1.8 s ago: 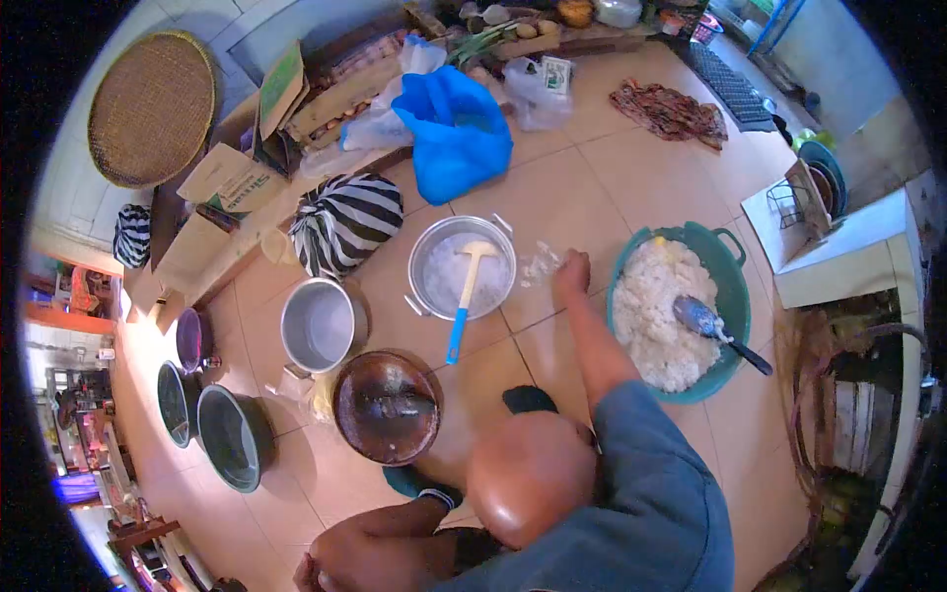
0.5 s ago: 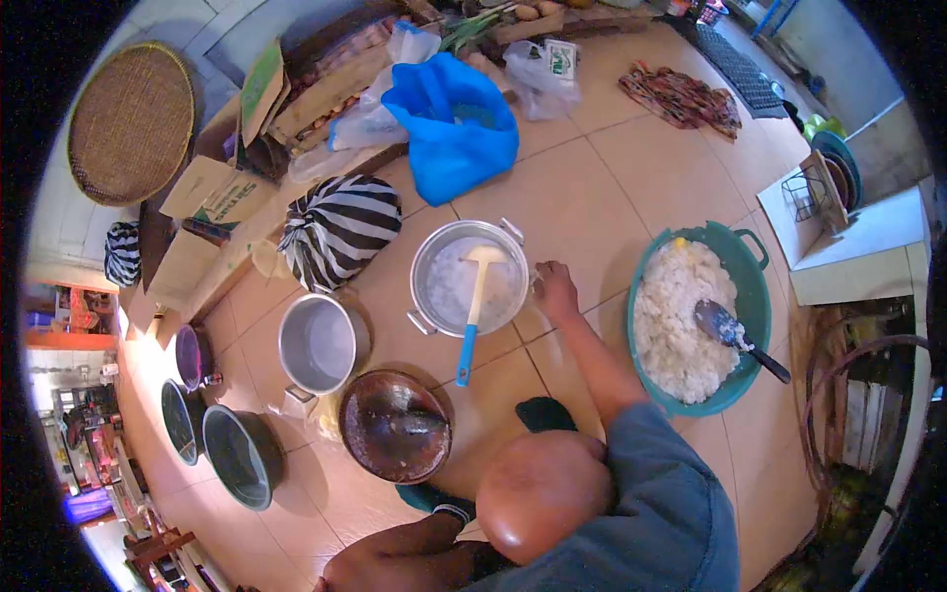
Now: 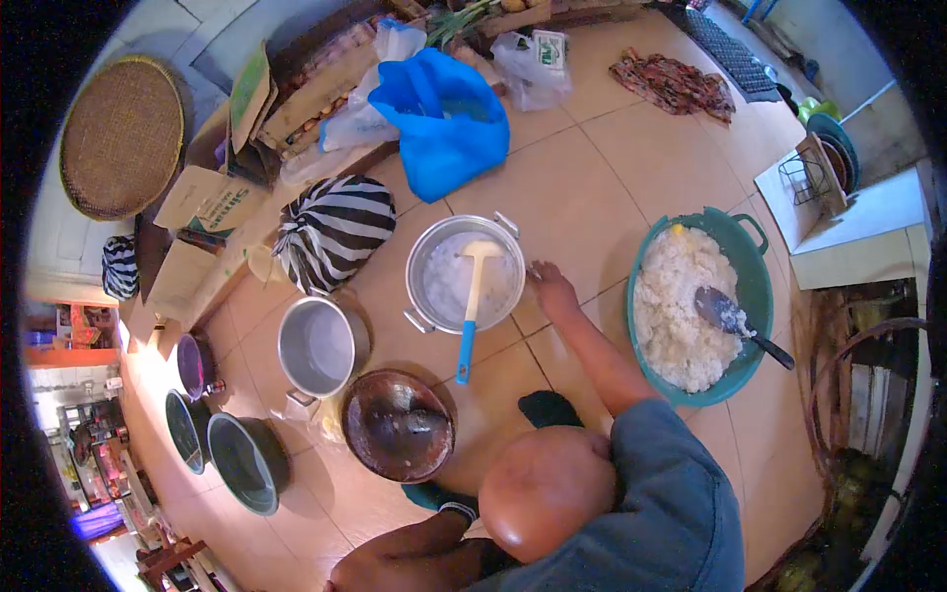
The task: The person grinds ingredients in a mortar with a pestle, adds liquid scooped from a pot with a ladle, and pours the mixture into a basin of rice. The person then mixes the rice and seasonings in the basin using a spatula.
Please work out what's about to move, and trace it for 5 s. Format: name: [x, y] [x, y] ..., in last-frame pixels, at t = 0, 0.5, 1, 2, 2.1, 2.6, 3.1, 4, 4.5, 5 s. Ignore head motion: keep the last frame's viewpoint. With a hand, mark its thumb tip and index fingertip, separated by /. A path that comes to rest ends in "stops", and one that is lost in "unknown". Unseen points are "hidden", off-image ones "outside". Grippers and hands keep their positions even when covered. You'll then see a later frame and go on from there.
right hand: [537, 285]/[531, 271] [557, 250]/[554, 243] [700, 293]/[703, 270] [546, 278]/[544, 270] [552, 284]/[549, 275] [548, 294]/[548, 286] [642, 228]/[635, 215] [573, 276]/[571, 268] [541, 287]/[535, 276] [784, 374]/[786, 362]

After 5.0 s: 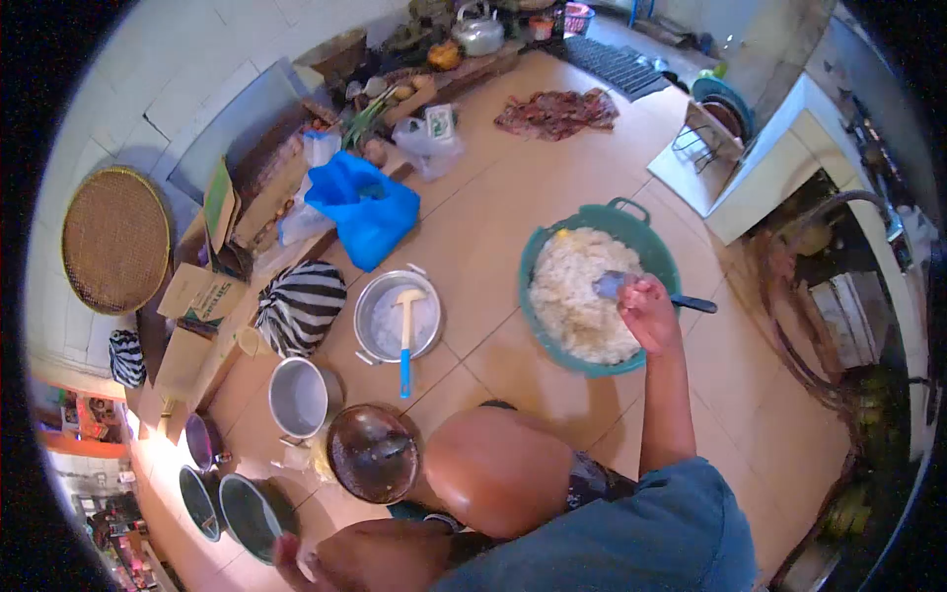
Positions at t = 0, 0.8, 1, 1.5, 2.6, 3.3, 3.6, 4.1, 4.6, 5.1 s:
black-handled spatula: [656, 295] [656, 295] [656, 295] [656, 295] [620, 312] [618, 318] [608, 265] [599, 359] [601, 351] [589, 363]
right hand: [632, 295]/[629, 284] [619, 319]/[617, 303] [611, 319]/[611, 300] [613, 313]/[615, 287] [639, 326]/[633, 318] [629, 326]/[625, 319] [612, 265]/[611, 261] [623, 381]/[605, 360] [614, 361]/[608, 355] [579, 354]/[577, 351]

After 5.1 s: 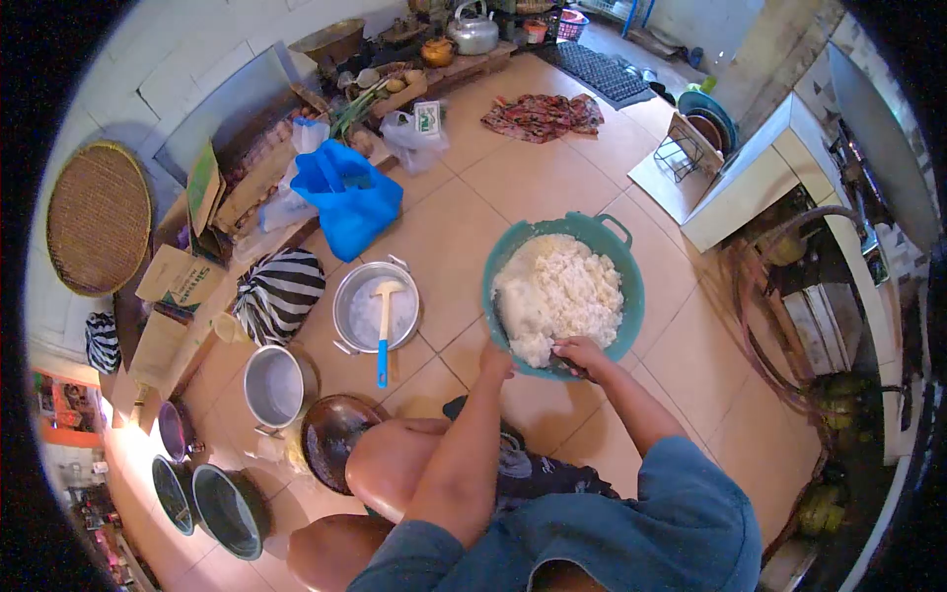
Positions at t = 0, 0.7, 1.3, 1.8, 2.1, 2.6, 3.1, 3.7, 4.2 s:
black-handled spatula: [564, 360] [606, 300] [600, 338] [548, 322] [541, 327] [544, 319] [598, 314] [613, 291] [602, 360]
right hand: [555, 349]/[553, 347] [618, 310]/[614, 294] [620, 348]/[611, 330] [552, 332]/[553, 323] [528, 329]/[529, 325] [553, 326]/[552, 333] [608, 319]/[607, 338] [620, 310]/[613, 287] [613, 383]/[604, 361]

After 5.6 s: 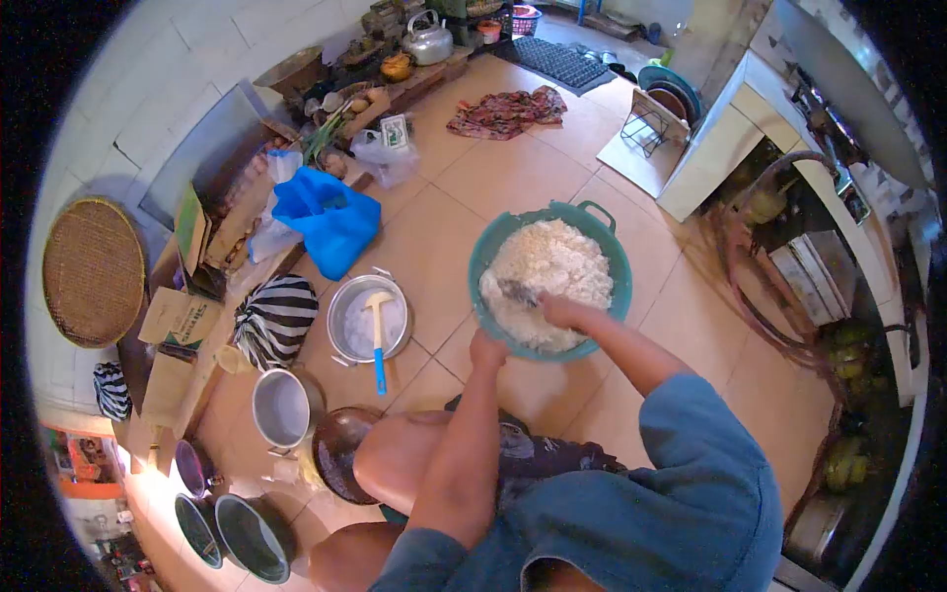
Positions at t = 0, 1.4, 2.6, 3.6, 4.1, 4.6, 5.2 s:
black-handled spatula: [533, 297] [570, 296] [543, 315] [530, 288] [573, 272] [551, 344] [515, 301]
right hand: [543, 305]/[538, 297] [583, 299]/[584, 308] [548, 330]/[547, 317] [541, 302]/[535, 309] [578, 275]/[572, 272] [559, 356]/[553, 339] [518, 311]/[518, 301]

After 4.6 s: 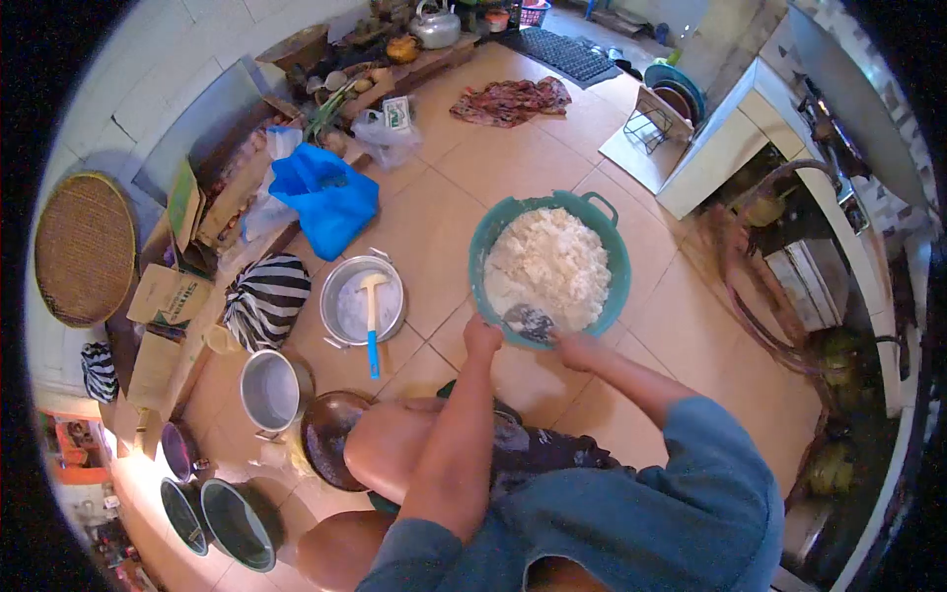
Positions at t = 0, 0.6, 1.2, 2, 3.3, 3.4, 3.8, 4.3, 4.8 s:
black-handled spatula: [549, 333] [513, 288] [553, 250] [530, 316] [575, 312] [572, 326] [572, 251] [598, 297] [554, 317]
right hand: [556, 344]/[551, 328] [516, 298]/[516, 288] [551, 257]/[551, 246] [539, 334]/[534, 315] [580, 320]/[581, 308] [576, 337]/[573, 323] [567, 255]/[569, 248] [613, 306]/[606, 297] [553, 326]/[553, 326]

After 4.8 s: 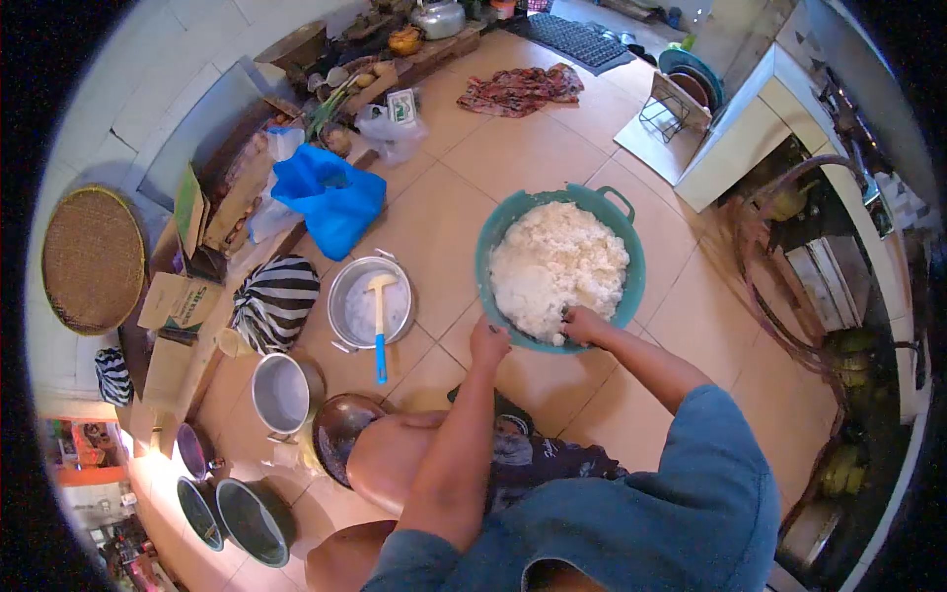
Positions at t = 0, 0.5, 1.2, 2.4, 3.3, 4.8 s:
black-handled spatula: [567, 320] [586, 284] [580, 322] [562, 331] [577, 308] [586, 311]
green basin of rice: [559, 269] [562, 268] [560, 269] [559, 270] [542, 268] [537, 275]
left hand: [505, 329]/[500, 325] [504, 327]/[495, 318] [501, 325]/[495, 316] [499, 321]/[495, 313] [464, 285]/[455, 272] [471, 317]/[457, 309]
right hand: [565, 328]/[566, 328] [606, 293]/[596, 286] [591, 331]/[584, 322] [566, 340]/[567, 328] [578, 326]/[573, 314] [595, 321]/[590, 309]

